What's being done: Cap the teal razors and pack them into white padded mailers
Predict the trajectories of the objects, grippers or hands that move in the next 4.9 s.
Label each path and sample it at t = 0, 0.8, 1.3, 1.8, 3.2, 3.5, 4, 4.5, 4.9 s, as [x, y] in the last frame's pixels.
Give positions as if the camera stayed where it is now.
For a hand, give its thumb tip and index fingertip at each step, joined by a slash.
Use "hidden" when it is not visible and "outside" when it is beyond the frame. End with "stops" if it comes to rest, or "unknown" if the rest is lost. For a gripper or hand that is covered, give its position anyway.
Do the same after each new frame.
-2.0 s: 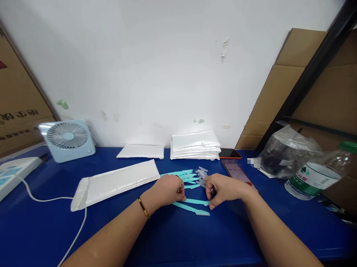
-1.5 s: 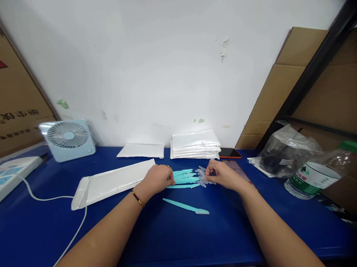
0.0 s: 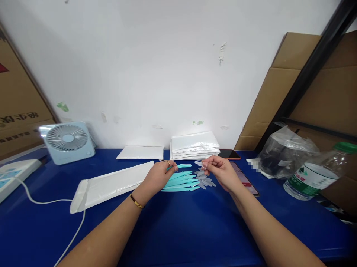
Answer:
bunch of teal razors: [181, 182] [188, 180] [193, 196] [187, 200] stops
teal razor: [181, 166] [190, 159] [181, 170] stops
teal razor: hidden hidden hidden hidden [186, 189] [187, 189] [184, 179] [184, 178] [184, 175]
clear plastic razor cap: [199, 163] [203, 159] [192, 174] [192, 174] hidden hidden hidden hidden hidden
clear plastic razor cap: hidden hidden hidden hidden [200, 181] [200, 178] [197, 178] [191, 179] hidden
left hand: [177, 167]/[176, 172] [185, 183]/[184, 171] [185, 195]/[190, 192] [186, 191]/[186, 190] [181, 187]/[179, 188] [182, 189]/[178, 189] [178, 180]/[175, 180] [179, 178]/[177, 177] [180, 188]/[177, 186]
right hand: [204, 164]/[204, 164] [206, 159]/[205, 160] [201, 167]/[201, 168] [204, 169]/[204, 170] [206, 182]/[201, 182] [204, 179]/[203, 179] [198, 179]/[197, 180] [193, 177]/[192, 177] [202, 184]/[203, 184]

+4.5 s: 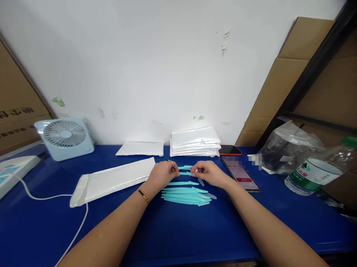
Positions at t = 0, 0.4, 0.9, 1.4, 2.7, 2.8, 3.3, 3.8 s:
teal razor: [182, 183] [186, 182] [185, 178] [188, 175] hidden hidden hidden hidden
teal razor: hidden hidden hidden hidden [188, 186] [187, 184] [184, 169] [185, 169]
clear plastic razor cap: [201, 182] [198, 179] [193, 178] hidden hidden hidden hidden hidden
clear plastic razor cap: hidden hidden hidden [212, 183] [212, 179] [207, 178] [203, 162] [199, 165]
left hand: [179, 173]/[177, 173] [180, 184]/[178, 182] [179, 179]/[178, 180] [187, 189]/[184, 186] [181, 186]/[179, 187] [179, 184]/[177, 185] [180, 168]/[178, 173] [181, 169]/[179, 173]
right hand: [194, 173]/[192, 173] [202, 180]/[203, 180] [194, 179]/[194, 180] [213, 179]/[212, 179] [214, 181]/[216, 180] [211, 181]/[212, 180] [209, 163]/[206, 165] [201, 169]/[198, 172]

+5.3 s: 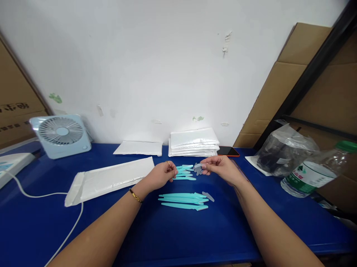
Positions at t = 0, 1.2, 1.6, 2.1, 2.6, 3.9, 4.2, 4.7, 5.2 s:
teal razor: [182, 195] [186, 186] [186, 181] [186, 179] [189, 179] hidden hidden hidden hidden
teal razor: hidden hidden hidden hidden hidden [182, 196] [187, 192] [185, 183] [184, 180]
clear plastic razor cap: [209, 197] [204, 183] [201, 180] [196, 179] hidden hidden hidden hidden hidden
left hand: [179, 171]/[176, 174] [180, 186]/[177, 187] [179, 181]/[175, 182] [178, 179]/[176, 181] [186, 198]/[186, 191] [181, 188]/[181, 183] [179, 189]/[178, 190] [175, 176]/[175, 179] [176, 175]/[175, 177]
right hand: [204, 165]/[201, 164] [211, 188]/[207, 187] [207, 184]/[203, 183] [198, 180]/[196, 182] [208, 169]/[203, 168] [204, 170]/[200, 169] [203, 175]/[203, 175] [204, 180]/[203, 179] [203, 178]/[201, 178]

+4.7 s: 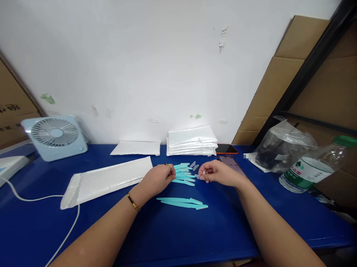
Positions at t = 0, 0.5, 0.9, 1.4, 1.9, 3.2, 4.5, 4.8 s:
teal razor: [183, 182] [182, 179] [182, 176] [180, 173] hidden hidden hidden hidden
teal razor: [180, 200] [180, 200] [180, 200] [180, 200] [180, 194] [183, 169] hidden hidden
teal razor: [184, 205] [184, 205] [184, 205] [184, 205] [184, 205] [184, 205] [178, 168] [181, 169]
left hand: [173, 176]/[172, 178] [173, 175]/[173, 177] [173, 174]/[172, 176] [177, 178]/[178, 174] [181, 194]/[179, 192] [178, 173]/[177, 175] [173, 171]/[167, 179] [173, 173]/[168, 181]
right hand: [202, 179]/[201, 178] [201, 176]/[199, 176] [201, 176]/[200, 177] [201, 166]/[197, 166] [203, 171]/[200, 170] [195, 163]/[192, 164] [203, 161]/[199, 160] [201, 165]/[195, 164]

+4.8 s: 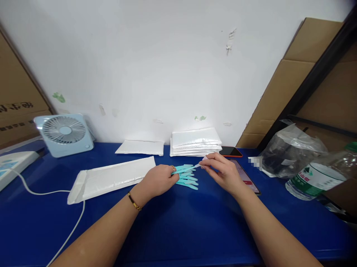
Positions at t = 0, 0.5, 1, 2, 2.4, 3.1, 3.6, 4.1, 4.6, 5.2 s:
white padded mailer: [112, 179] [112, 179] [112, 179] [112, 179] [112, 179] [112, 179] [130, 196] [154, 194] [164, 184] [166, 189]
bunch of teal razors: hidden [184, 175] [188, 184] [188, 181] [205, 213] [212, 198] [237, 181] [212, 179] [211, 183] [224, 192]
left hand: [177, 173]/[171, 182] [182, 187]/[179, 168] [181, 188]/[181, 182] [178, 181]/[178, 179] [193, 181]/[195, 183] [188, 172]/[180, 145] [171, 209]/[158, 206] [159, 204]/[157, 173] [163, 192]/[171, 173] [194, 199]/[188, 176]
right hand: [206, 167]/[200, 165] [195, 181]/[191, 177] [197, 189]/[192, 183] [193, 183]/[189, 179] [185, 209]/[180, 207] [180, 183]/[180, 183] [196, 167]/[194, 166] [203, 171]/[198, 168] [203, 168]/[201, 170] [207, 189]/[198, 164]

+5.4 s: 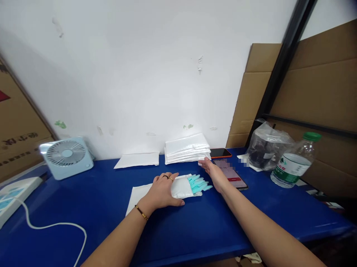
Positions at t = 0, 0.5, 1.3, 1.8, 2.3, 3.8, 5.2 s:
white padded mailer: [162, 194] [150, 198] [148, 197] [149, 197] [148, 196] stops
bunch of teal razors: [197, 184] [197, 184] [197, 184] [197, 184] [182, 188] [179, 188] hidden
right hand: [206, 160]/[198, 161] [196, 177]/[192, 171] [196, 187]/[194, 181] [196, 188]/[194, 185] [191, 194]/[187, 185] [187, 190]/[185, 187] [184, 197]/[181, 196]

